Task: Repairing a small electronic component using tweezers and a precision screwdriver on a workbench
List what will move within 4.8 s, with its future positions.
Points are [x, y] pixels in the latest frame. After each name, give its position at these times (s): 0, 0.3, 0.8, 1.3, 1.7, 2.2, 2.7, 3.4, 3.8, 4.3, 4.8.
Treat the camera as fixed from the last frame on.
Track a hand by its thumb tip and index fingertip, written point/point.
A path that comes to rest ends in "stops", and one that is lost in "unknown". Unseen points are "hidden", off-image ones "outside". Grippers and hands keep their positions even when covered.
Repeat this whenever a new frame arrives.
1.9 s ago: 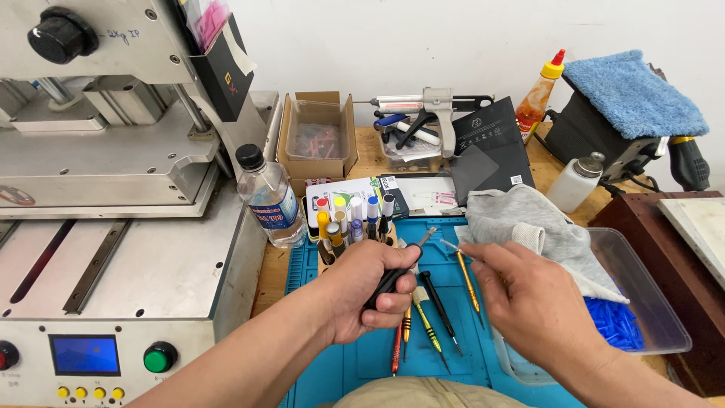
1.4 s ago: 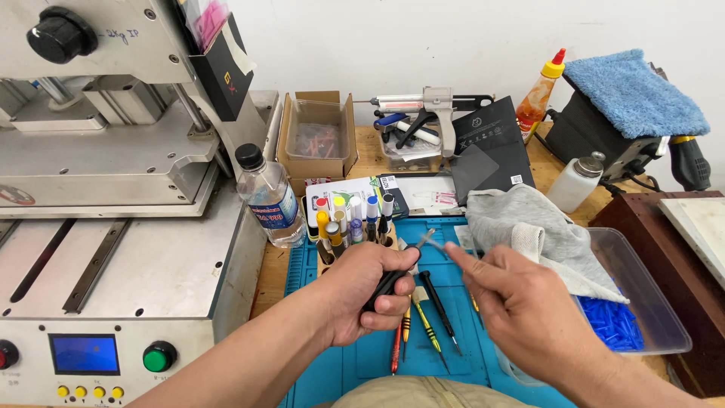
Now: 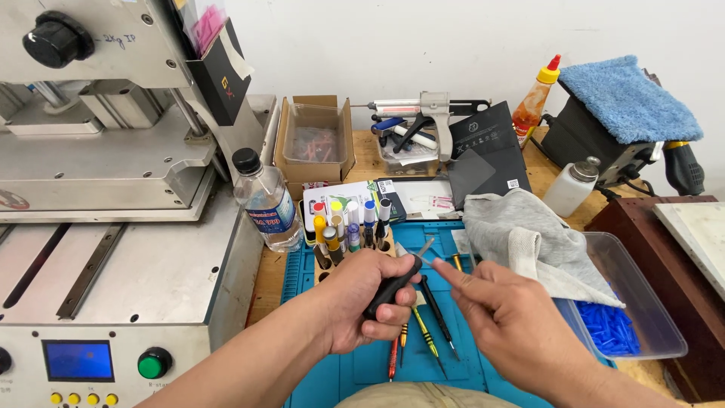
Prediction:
black-handled screwdriver: [398, 282] [392, 281] [378, 282] [399, 274] [395, 273] [408, 263] [403, 269] [398, 280] [405, 279] [399, 265] [388, 261]
metal scalpel with orange band: [428, 263] [436, 255] [453, 339] [446, 341] stops
small white sponge: hidden hidden hidden [419, 238] [421, 259] [452, 227] [463, 221] [429, 256] [440, 249] [472, 221] [423, 246]
left hand: [411, 258]/[412, 277] [401, 259]/[409, 279] [387, 259]/[392, 282] [411, 271]/[402, 271] [413, 278]/[402, 269] [417, 264]/[403, 281] [400, 252]/[422, 273] [397, 263]/[412, 288] [408, 266]/[412, 295] [401, 278]/[392, 268] [389, 280]/[388, 263]
right hand: [457, 294]/[432, 260] [463, 286]/[442, 251] [404, 295]/[412, 261] [415, 249]/[447, 260] [419, 261]/[415, 255] [447, 233]/[457, 232] [464, 226]/[475, 225] [426, 257]/[431, 256] [432, 251]/[437, 254] [466, 226]/[473, 218] [420, 247]/[420, 241]

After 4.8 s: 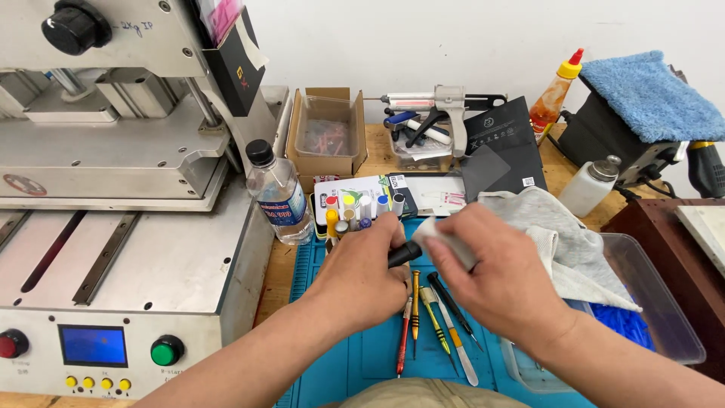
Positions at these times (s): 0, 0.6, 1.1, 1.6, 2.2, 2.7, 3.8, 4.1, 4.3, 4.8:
black-handled screwdriver: [400, 255] [393, 252] [381, 245] [372, 245] [372, 248] [377, 244] [382, 240] [388, 237] stops
metal scalpel with orange band: [455, 337] [455, 337] [455, 337] [455, 337] [455, 337] [482, 350] [470, 322] [522, 280] [485, 212] [459, 229]
small white sponge: [442, 239] [449, 232] [443, 228] [454, 230] stops
slim black precision screwdriver: [452, 307] [452, 307] [452, 307] [445, 298] [452, 274] [464, 300] stops
left hand: [400, 273]/[400, 256] [395, 265]/[396, 249] [376, 264]/[381, 242] [376, 266]/[371, 251] [380, 267]/[374, 251] [394, 253]/[383, 249] [390, 242]/[402, 238] [399, 242]/[409, 235] stops
right hand: [433, 241]/[433, 236] [446, 226]/[447, 218] [457, 238]/[460, 220] [483, 307]/[479, 319] [462, 286]/[453, 299] [446, 311]/[448, 298] [443, 272]/[462, 281] [495, 241]/[505, 258] [498, 218]/[505, 241] [467, 235]/[455, 234]

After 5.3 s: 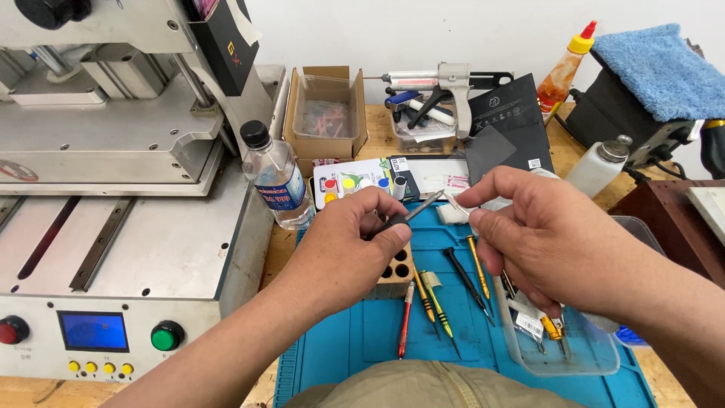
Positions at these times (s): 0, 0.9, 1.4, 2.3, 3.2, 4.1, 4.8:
black-handled screwdriver: [393, 222] [400, 214] [398, 196] [395, 197] [385, 220] [399, 189] [398, 193]
metal scalpel with orange band: [463, 212] [481, 203] [505, 169] [487, 170] [463, 172] [466, 165] [463, 172]
left hand: [405, 228]/[411, 222] [415, 219]/[419, 220] [415, 203]/[422, 207] [408, 202]/[415, 207] [428, 187]/[414, 197] [428, 204]/[411, 192] [428, 212]/[413, 184]
right hand: [472, 216]/[457, 220] [493, 204]/[476, 211] [523, 185]/[502, 161] [505, 186]/[499, 184] [474, 185]/[480, 195] [474, 176]/[484, 193] [470, 186]/[480, 202]

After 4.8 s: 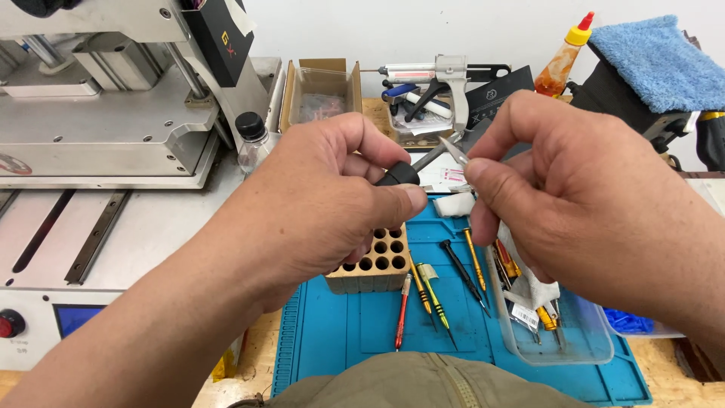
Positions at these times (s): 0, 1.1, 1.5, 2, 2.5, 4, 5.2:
black-handled screwdriver: [395, 178] [383, 175] [388, 176] [396, 163] [395, 166] [386, 161] [398, 162]
metal scalpel with orange band: [460, 156] [592, 208] [593, 208] [597, 201] [591, 210] [561, 205] [500, 127]
left hand: [425, 195]/[411, 169] [421, 166]/[442, 109] [426, 177]/[447, 111] [428, 176]/[447, 107] [426, 184]/[445, 116] [415, 176]/[432, 113] [431, 180]/[415, 156]
right hand: [467, 171]/[477, 186] [509, 123]/[460, 131] [496, 117]/[453, 140] [502, 120]/[453, 142] [491, 132]/[444, 155] [499, 120]/[496, 137] [515, 141]/[505, 123]

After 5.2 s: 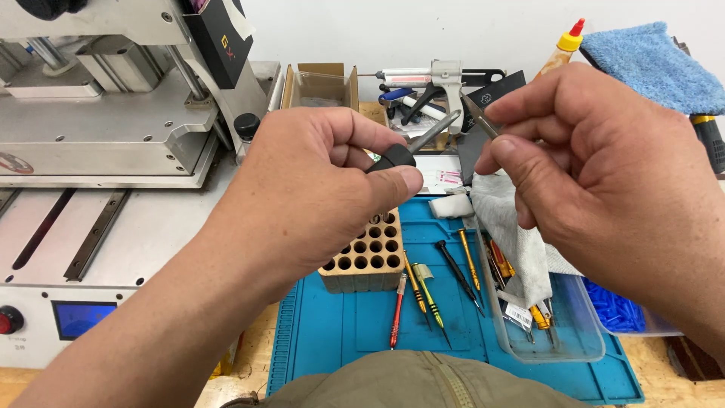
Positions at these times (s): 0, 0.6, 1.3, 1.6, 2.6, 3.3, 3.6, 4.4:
black-handled screwdriver: [391, 161] [388, 160] [388, 167] [382, 174] hidden [360, 210] [360, 210] hidden
metal scalpel with orange band: [489, 128] [462, 151] [440, 163] [433, 165] [467, 195] hidden hidden [505, 193]
green precision screwdriver: [433, 306] [433, 306] [433, 306] [433, 306] [433, 306] [437, 307] [446, 288] [420, 219]
left hand: [423, 178]/[408, 156] [420, 185]/[402, 145] [404, 195]/[408, 159] [396, 208]/[394, 168] [328, 222]/[351, 193] [386, 285]/[384, 287] [371, 286]/[362, 298] [424, 235]/[430, 241]
right hand: [503, 141]/[494, 124] [475, 170]/[469, 159] [463, 182]/[453, 175] [449, 193]/[443, 188] [476, 206]/[470, 208] [430, 297]/[445, 297] [435, 285]/[448, 294] [465, 195]/[477, 189]

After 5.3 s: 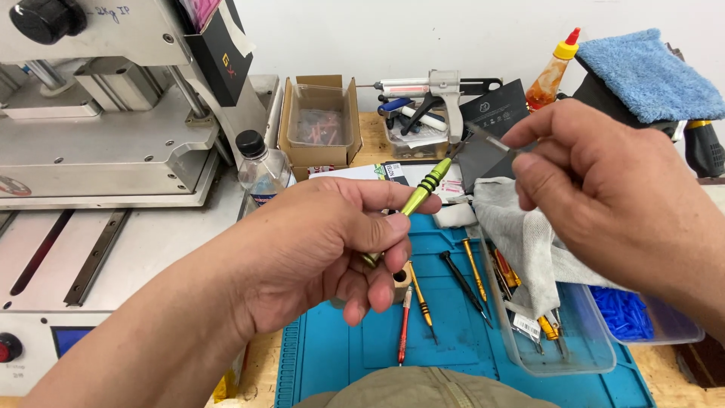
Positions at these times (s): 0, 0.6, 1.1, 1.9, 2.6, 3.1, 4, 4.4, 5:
metal scalpel with orange band: [502, 146] [505, 163] [552, 187] [517, 191] [514, 200] [532, 185] [515, 208] [520, 191] [505, 197]
green precision screwdriver: [411, 205] [407, 193] [411, 194] [395, 214] [388, 213] [394, 206] [398, 198] [393, 196] [387, 193]
left hand: [406, 231]/[441, 217] [408, 190]/[429, 221] [403, 195]/[430, 225] [397, 194]/[425, 233] [395, 180]/[430, 238] [393, 189]/[419, 227] [409, 211]/[395, 211] [403, 212]/[391, 211] [400, 206]/[389, 202]
right hand: [526, 162]/[510, 154] [519, 173]/[508, 175] [519, 172]/[508, 171] [492, 185]/[485, 185] [488, 190]/[479, 190] [510, 177]/[502, 173] [484, 197]/[478, 196] [501, 186]/[499, 184] [482, 188]/[472, 192]

